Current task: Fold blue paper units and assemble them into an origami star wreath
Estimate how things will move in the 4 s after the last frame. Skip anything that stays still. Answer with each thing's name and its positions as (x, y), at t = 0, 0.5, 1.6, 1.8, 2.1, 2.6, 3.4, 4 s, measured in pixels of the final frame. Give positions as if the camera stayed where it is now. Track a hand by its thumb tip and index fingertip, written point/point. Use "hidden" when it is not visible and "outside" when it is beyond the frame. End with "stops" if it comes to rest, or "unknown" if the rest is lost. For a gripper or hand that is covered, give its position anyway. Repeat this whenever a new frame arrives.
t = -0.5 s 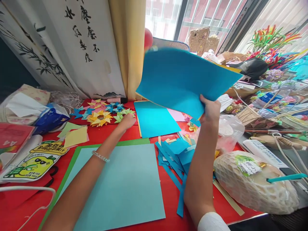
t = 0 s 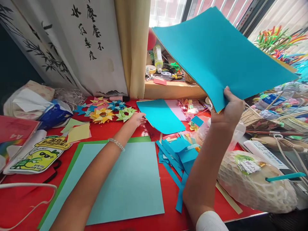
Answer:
stack of blue and yellow paper sheets: (219, 56) (240, 42) (171, 97) (156, 139) (155, 144) (151, 159) (154, 167) (156, 164)
stack of blue and yellow paper sheets: (160, 116) (164, 113) (119, 170) (101, 193) stops
left hand: (145, 109)/(145, 110) (154, 107)/(153, 108) unknown
right hand: (226, 88)/(234, 89) (244, 83)/(248, 81) (197, 121)/(199, 114) (178, 160)/(185, 150) (179, 171)/(187, 160) (171, 172)/(180, 165) (162, 175)/(175, 170) (162, 178)/(177, 171)

